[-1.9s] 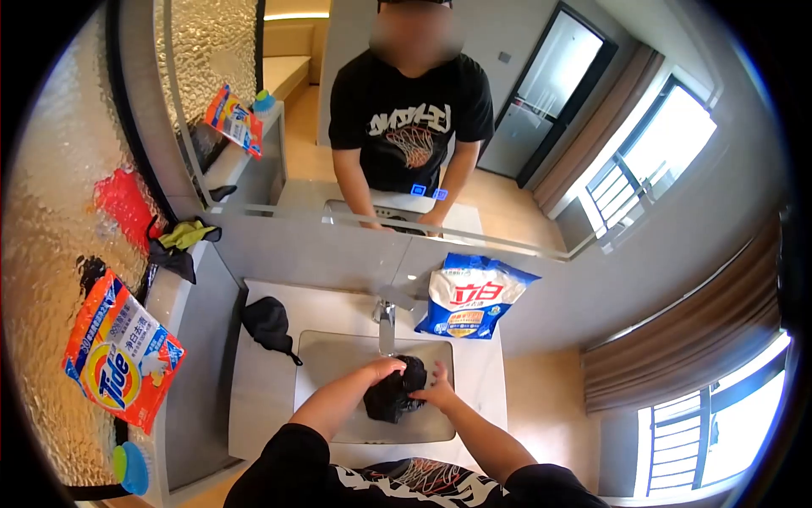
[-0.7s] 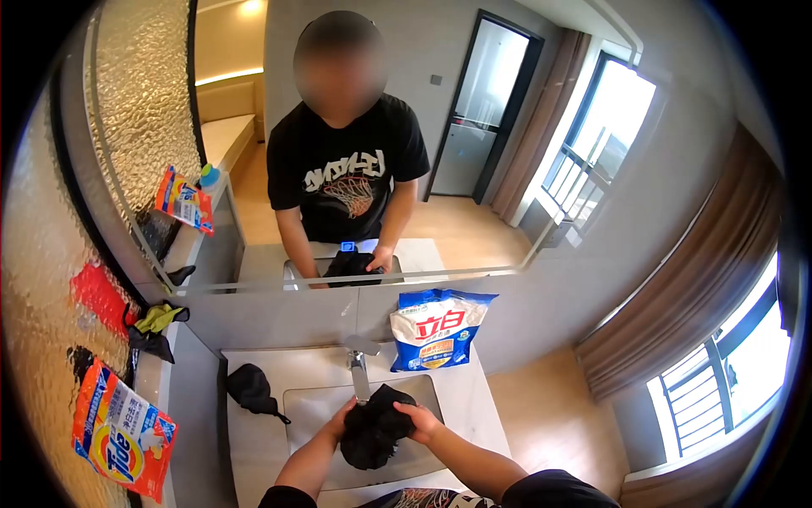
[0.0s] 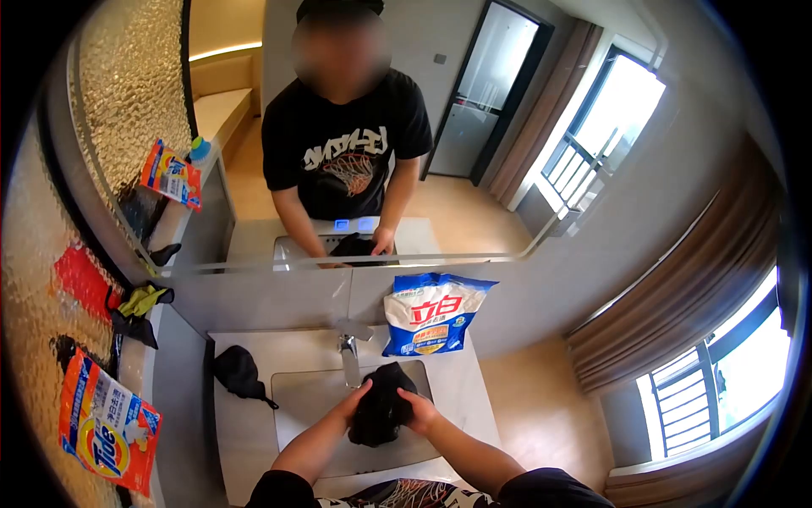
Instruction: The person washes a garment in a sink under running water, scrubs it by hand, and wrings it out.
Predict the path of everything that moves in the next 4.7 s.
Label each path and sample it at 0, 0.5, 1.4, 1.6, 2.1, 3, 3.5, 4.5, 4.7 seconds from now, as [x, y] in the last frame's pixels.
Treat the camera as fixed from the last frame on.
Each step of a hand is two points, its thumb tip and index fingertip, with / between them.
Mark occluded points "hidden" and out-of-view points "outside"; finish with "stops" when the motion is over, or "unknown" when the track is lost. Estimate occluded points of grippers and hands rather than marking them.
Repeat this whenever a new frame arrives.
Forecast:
wet black garment: [381, 405] [352, 427] [338, 412] [358, 409] [385, 419] [390, 422] [401, 417] stops
left hand: [374, 389]/[387, 390] [353, 429]/[352, 420] [316, 393]/[338, 392] [337, 398]/[348, 396] [371, 399]/[362, 396] [356, 412]/[354, 407] [356, 413]/[354, 407] [363, 424]/[349, 403] [362, 424]/[347, 402]
right hand: [399, 390]/[390, 388] [360, 421]/[380, 380] [351, 384]/[338, 398] [362, 386]/[362, 392] [395, 402]/[381, 407] [404, 407]/[391, 413] [423, 399]/[406, 403] stops

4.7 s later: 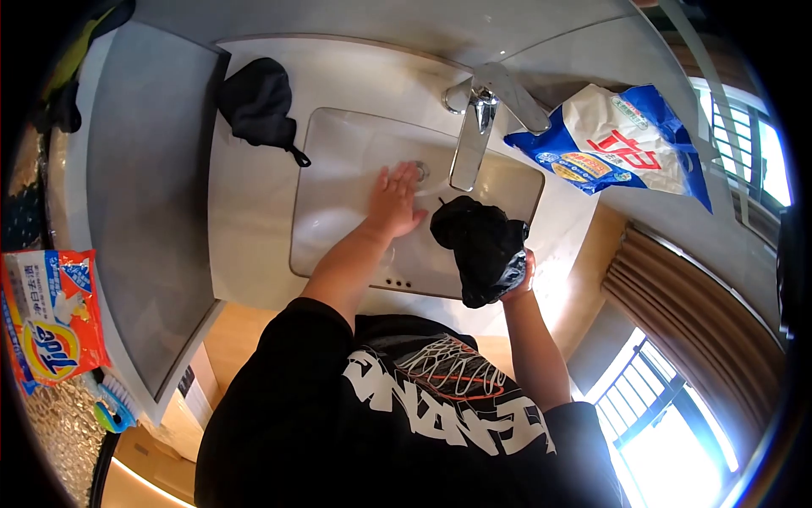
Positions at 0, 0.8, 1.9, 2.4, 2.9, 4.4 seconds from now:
wet black garment: [482, 248] [417, 173] [416, 163] [414, 161] [417, 165] [446, 211]
left hand: [421, 211]/[415, 173] [414, 181]/[398, 142] [422, 179]/[414, 160] [412, 203]/[410, 155] [414, 193]/[412, 160] [444, 201]/[451, 185]
right hand: [527, 250]/[496, 233] [411, 215]/[433, 164] [417, 196]/[429, 157] [413, 199]/[422, 158] [406, 191]/[418, 158] [466, 233]/[503, 170]

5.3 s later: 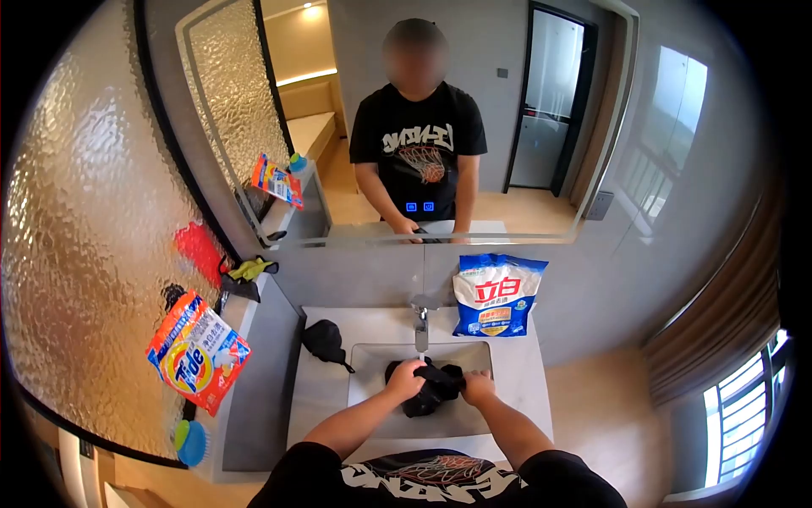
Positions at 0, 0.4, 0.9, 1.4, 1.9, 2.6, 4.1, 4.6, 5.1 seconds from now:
left hand: [421, 375]/[424, 365] [400, 382]/[394, 377] [401, 388]/[399, 376] [387, 358]/[376, 353] [366, 367]/[359, 359] [415, 410]/[404, 378] [412, 401]/[417, 380] [414, 392]/[411, 368] [423, 393]/[408, 371]
right hand: [462, 385]/[466, 380] [474, 361]/[476, 353] [489, 346]/[485, 341] [509, 340]/[506, 329] [496, 353]/[502, 335] [440, 393]/[449, 361] [436, 405]/[428, 375] [435, 389]/[433, 368] [421, 396]/[426, 370]

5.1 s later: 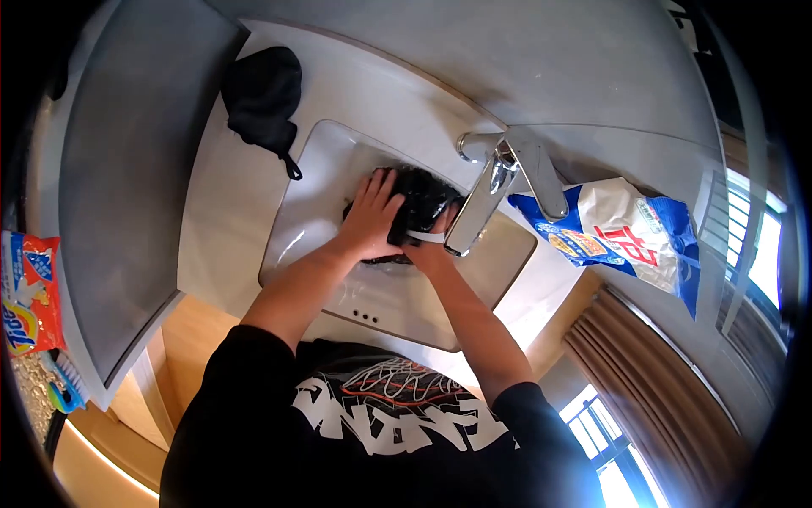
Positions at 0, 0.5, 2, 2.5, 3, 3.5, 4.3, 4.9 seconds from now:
wet black garment: [414, 210] [412, 206] [400, 224] [407, 211] [407, 223] [404, 217] [393, 220] [408, 202]
left hand: [403, 247]/[401, 199] [396, 227]/[400, 207] [377, 275]/[396, 231] [393, 251]/[399, 221] [383, 269]/[391, 229] [388, 262]/[397, 238] [398, 238]/[372, 191] [413, 207]/[394, 198]
right hand: [397, 242]/[427, 203] [398, 225]/[410, 199] [406, 279]/[426, 235] [409, 243]/[425, 206] [411, 270]/[418, 244] [394, 247]/[417, 198] [405, 278]/[423, 232] [400, 210]/[409, 196]

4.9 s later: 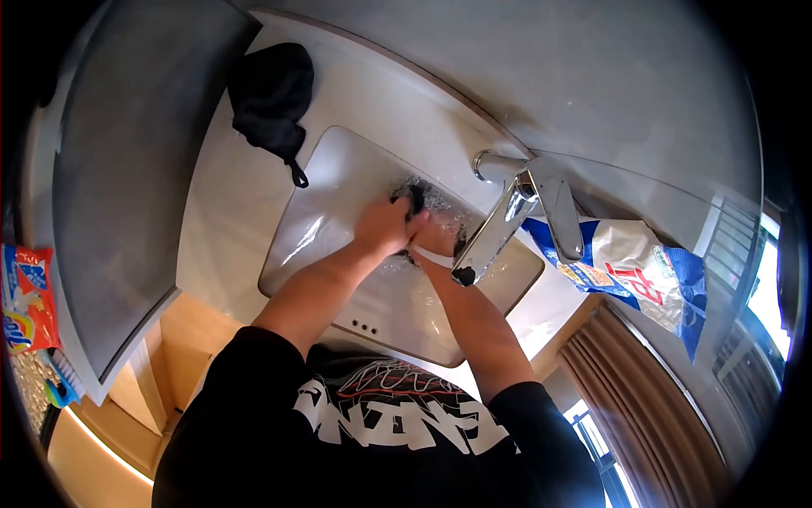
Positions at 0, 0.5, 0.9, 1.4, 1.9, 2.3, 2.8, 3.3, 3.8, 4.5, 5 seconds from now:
wet black garment: [416, 213] [420, 229] [412, 222] [421, 229] [407, 232] [421, 234] [409, 261] [411, 278] [402, 261] [422, 247] [415, 264]
left hand: [421, 221]/[402, 209] [387, 272]/[403, 237] [399, 265]/[415, 243] [408, 257]/[422, 230] [387, 279]/[416, 227] [401, 246]/[419, 215] [373, 281]/[387, 239] [379, 275]/[398, 261] [389, 299]/[406, 232] [396, 265]/[415, 228] [381, 285]/[378, 261]
right hand: [408, 220]/[418, 206] [407, 276]/[446, 233] [410, 245]/[424, 211] [435, 256]/[442, 227] [393, 271]/[415, 224] [428, 229]/[429, 211] [492, 301]/[565, 277] [423, 320]/[447, 279] [398, 290]/[432, 234] [427, 283]/[447, 245] [418, 294]/[441, 278]

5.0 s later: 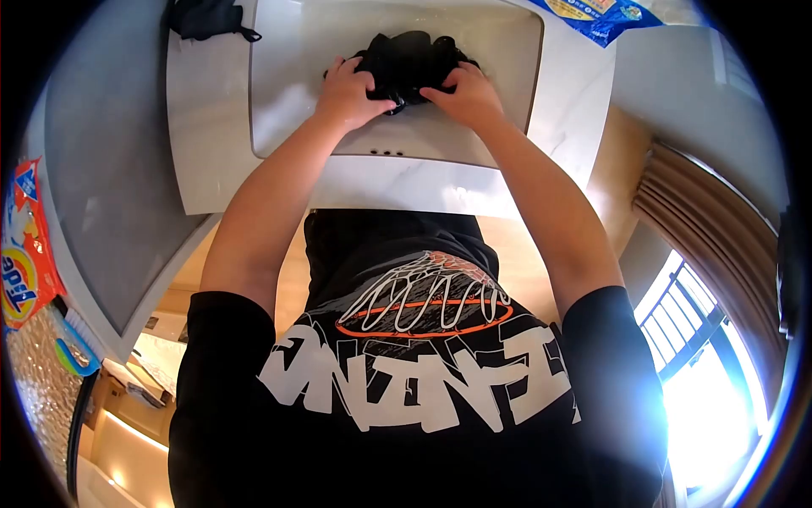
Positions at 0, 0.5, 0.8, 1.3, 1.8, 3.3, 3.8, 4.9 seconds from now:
wet black garment: [407, 69] [394, 57] [402, 56] [395, 48] [401, 50] [389, 72] [395, 65] [411, 74]
left hand: [384, 104]/[370, 84] [385, 96]/[391, 52] [390, 70]/[395, 38] [376, 30]/[362, 46] [397, 81]/[394, 37] [374, 123]/[368, 75] [387, 88]/[379, 66] [383, 83]/[382, 61]
right hand: [428, 96]/[446, 77] [397, 91]/[403, 39] [399, 66]/[413, 35] [422, 32]/[459, 47] [408, 85]/[412, 69] [397, 118]/[406, 61] [399, 72]/[410, 57] [445, 88]/[449, 52]

